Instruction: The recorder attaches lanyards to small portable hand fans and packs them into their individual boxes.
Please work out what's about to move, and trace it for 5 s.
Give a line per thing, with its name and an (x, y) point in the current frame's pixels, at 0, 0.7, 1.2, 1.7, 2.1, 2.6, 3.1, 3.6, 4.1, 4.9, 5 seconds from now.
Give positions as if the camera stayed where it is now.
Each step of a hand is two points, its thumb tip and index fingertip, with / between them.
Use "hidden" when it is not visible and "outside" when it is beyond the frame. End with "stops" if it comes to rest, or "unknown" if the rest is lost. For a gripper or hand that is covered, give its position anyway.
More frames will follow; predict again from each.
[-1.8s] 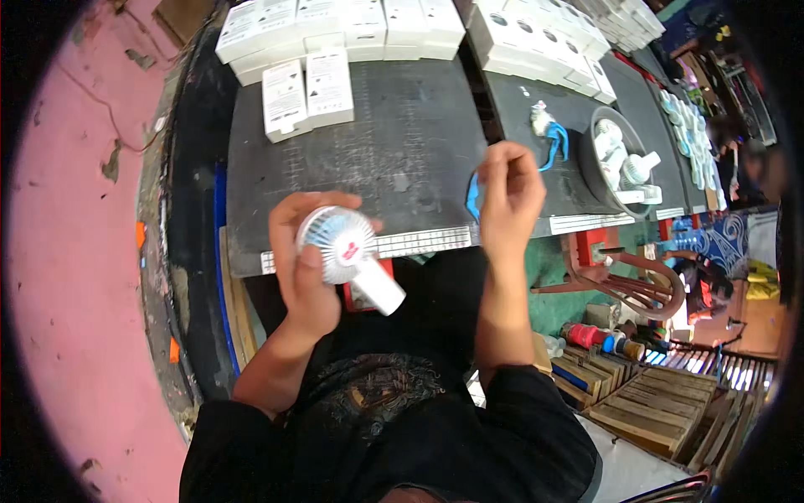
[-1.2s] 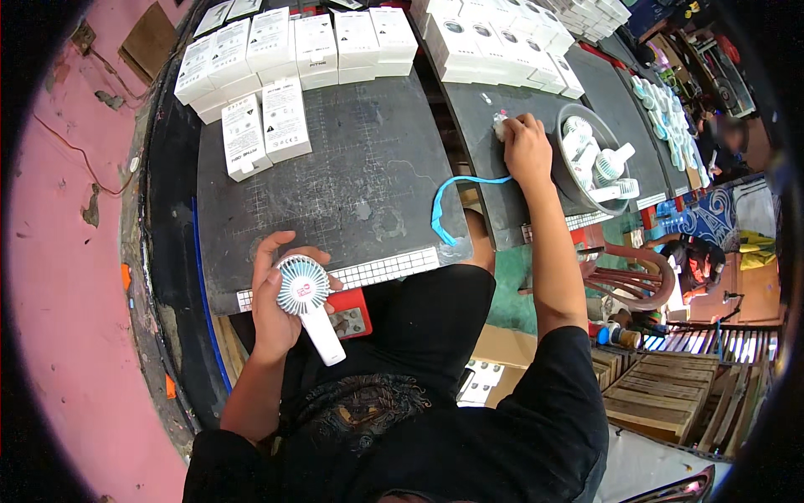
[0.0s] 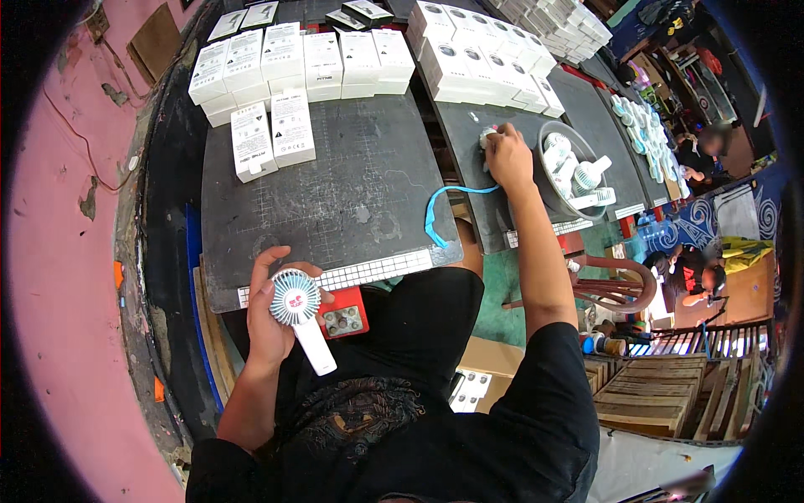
white and blue hand fan: (301, 314) (304, 316) (294, 309) (301, 294) (296, 296) (341, 243) (357, 248) (348, 253) (357, 248) stops
blue lanyard strap: (462, 189) (462, 189) (462, 189) (462, 189) (462, 189) (472, 193) (473, 177) (494, 188) (427, 195) (410, 194) (408, 193)
left hand: (267, 275)/(286, 246) (273, 282)/(288, 251) (247, 269)/(277, 246) (294, 281)/(283, 247) (276, 301)/(277, 251) (309, 206)/(329, 193) (337, 210)/(356, 202) (323, 215)/(344, 206) (335, 208)/(354, 198) stops
right hand: (489, 142)/(490, 141) (507, 164)/(488, 135) (508, 174)/(507, 133) (330, 338)/(316, 294) (332, 323)/(320, 285) (428, 219)/(433, 216) (376, 233)/(376, 226) (369, 239)/(371, 233) (372, 226)/(374, 226) (381, 223)/(382, 219) (378, 223)/(378, 220)

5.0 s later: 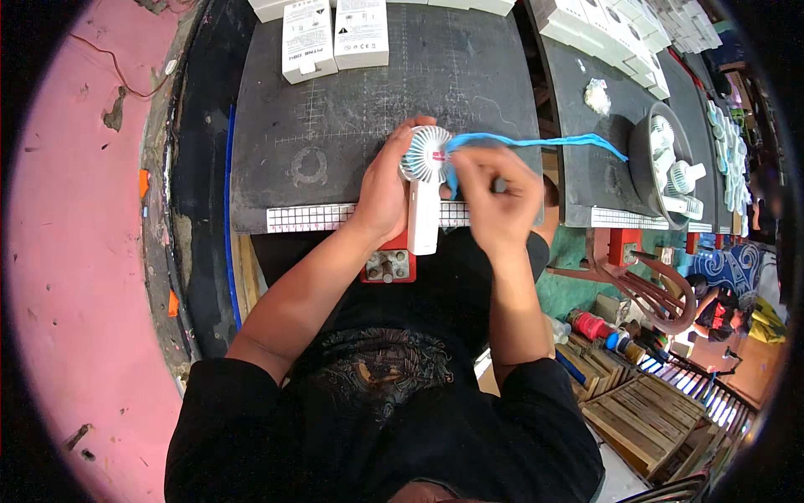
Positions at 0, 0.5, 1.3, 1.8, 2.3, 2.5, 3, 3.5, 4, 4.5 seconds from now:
white and blue hand fan: (426, 180) (419, 182) (423, 186) (430, 187) (438, 194) (438, 191) (426, 192) (419, 192) stops
blue lanyard strap: (528, 142) (531, 145) (518, 143) (512, 147) (515, 143) (508, 142) (500, 139) (514, 147) (509, 156) (518, 147)
left hand: (401, 132)/(430, 124) (396, 132)/(423, 125) (401, 140)/(430, 133) (415, 140)/(441, 133) (429, 145)/(453, 140) (425, 144)/(453, 139) (405, 146)/(439, 143) (399, 141)/(430, 139) (398, 132)/(432, 130) (395, 137)/(429, 136)
right hand: (453, 161)/(454, 157) (437, 160)/(437, 160) (459, 174)/(463, 168) (448, 174)/(452, 168) (464, 183)/(468, 177) (464, 181)/(465, 175) (445, 191)/(453, 183) (439, 178)/(442, 170) (429, 174)/(436, 167) (454, 168)/(458, 167)

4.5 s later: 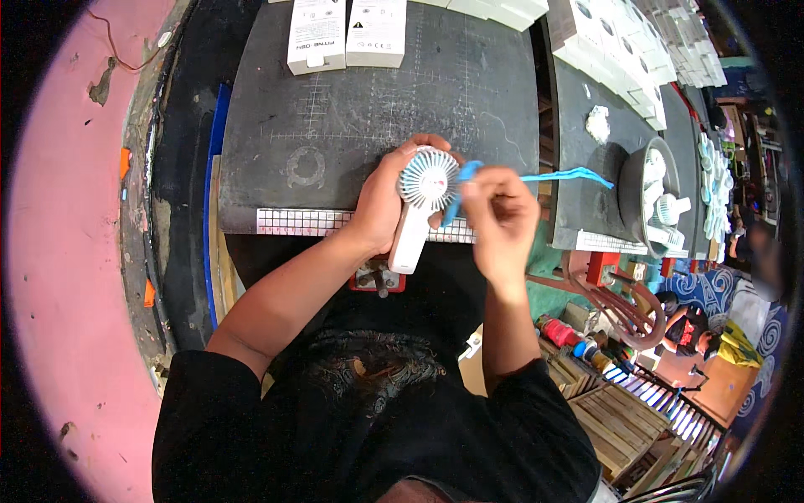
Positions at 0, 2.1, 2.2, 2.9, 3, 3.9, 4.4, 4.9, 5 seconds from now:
white and blue hand fan: (421, 200) (400, 129) stops
left hand: (405, 143)/(439, 145) (408, 113)/(402, 91) (409, 118)/(402, 90) (417, 155)/(411, 95) (414, 158)/(409, 94) (414, 158)/(409, 92) (414, 160)/(411, 96) stops
right hand: (462, 185)/(467, 184) (426, 164)/(437, 135) (426, 162)/(439, 134) (428, 159)/(444, 137) (428, 159)/(445, 137) (426, 160)/(446, 136) (446, 152)/(449, 141) stops

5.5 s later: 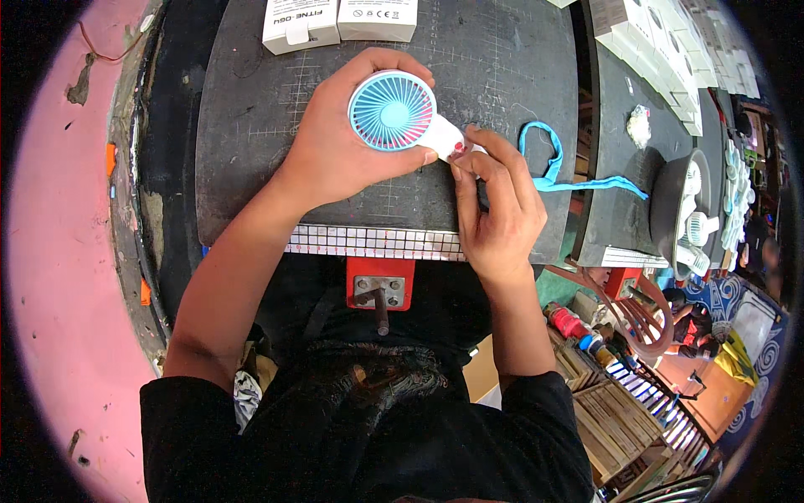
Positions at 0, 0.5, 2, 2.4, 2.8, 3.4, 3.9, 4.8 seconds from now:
blue lanyard strap: (557, 187) (557, 187) (557, 187) (557, 187) (557, 187) (588, 186) (567, 186) (565, 184)
left hand: (428, 158)/(422, 81) (426, 157)/(420, 79) (427, 148)/(421, 81) (427, 148)/(421, 82) (420, 147)/(418, 76) (419, 142)/(421, 72) (420, 139)/(416, 77) (427, 139)/(424, 77)
right hand: (455, 169)/(463, 158) (451, 186)/(459, 178) (632, 127)/(646, 137) (621, 143)/(633, 134) (531, 154)/(535, 137) (510, 172)/(513, 159) (468, 156)/(475, 140) (476, 144)/(476, 139)

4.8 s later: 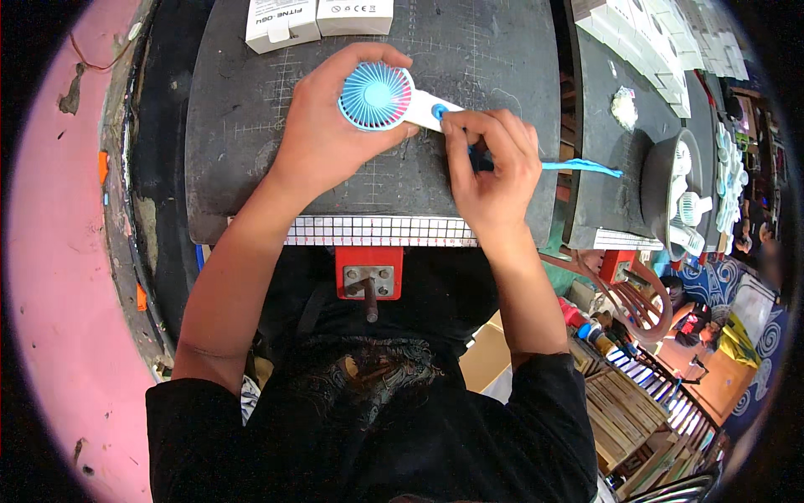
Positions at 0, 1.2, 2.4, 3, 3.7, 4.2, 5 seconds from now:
white and blue hand fan: (397, 103) (404, 107) (425, 105) (451, 107) (277, 366) (349, 376) (399, 358)
blue lanyard strap: (550, 166) (555, 168) (530, 176) stops
white fan packaging box: hidden hidden hidden hidden (385, 162) (379, 231) (384, 214)
left hand: (410, 128)/(404, 68) (413, 128)/(406, 67) outside outside (391, 186)/(357, 72) (406, 248)/(370, 145) (386, 260)/(387, 173)
right hand: (459, 130)/(459, 125) (463, 127)/(465, 126) (437, 139)/(461, 114) (463, 141)/(475, 107) (311, 377)/(281, 335) (361, 388)/(340, 340) (397, 363)/(411, 310)

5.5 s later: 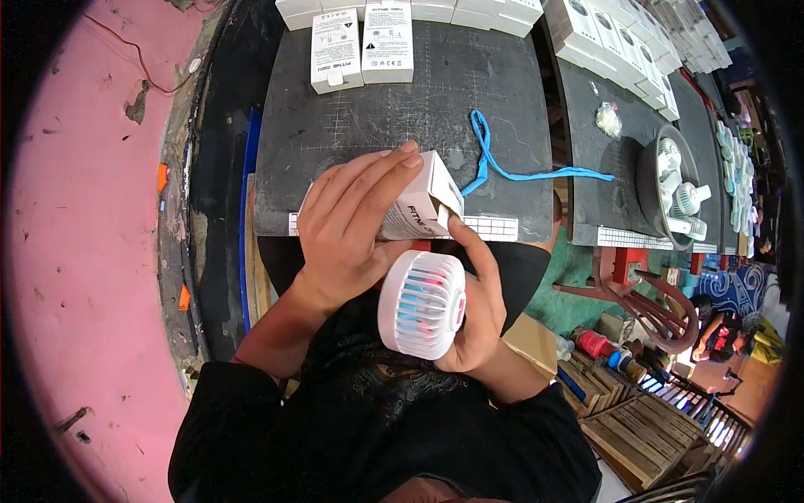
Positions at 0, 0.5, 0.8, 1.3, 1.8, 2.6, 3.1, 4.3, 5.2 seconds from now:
white and blue hand fan: (423, 306) (476, 283) (563, 320) (502, 297) (495, 273) (432, 362) (595, 297) (532, 271) (539, 275)
white fan packaging box: (415, 201) (429, 203) (417, 204) (426, 217) (436, 213) (436, 210) (376, 113) (404, 143) (419, 162)
left hand: (421, 235)/(417, 159) (409, 232)/(437, 173) (401, 228)/(422, 165) (411, 242)/(430, 178) (420, 247)/(443, 189) (413, 233)/(420, 207) (369, 144)/(337, 113) (392, 162)/(386, 131) (407, 191)/(406, 175)
right hand: (413, 314)/(424, 275) (453, 296)/(471, 228) (502, 328)/(500, 264) (447, 294)/(454, 236) (458, 279)/(479, 209) (425, 341)/(435, 296) (560, 343)/(548, 255) (574, 318)/(490, 187) (466, 331)/(615, 270)

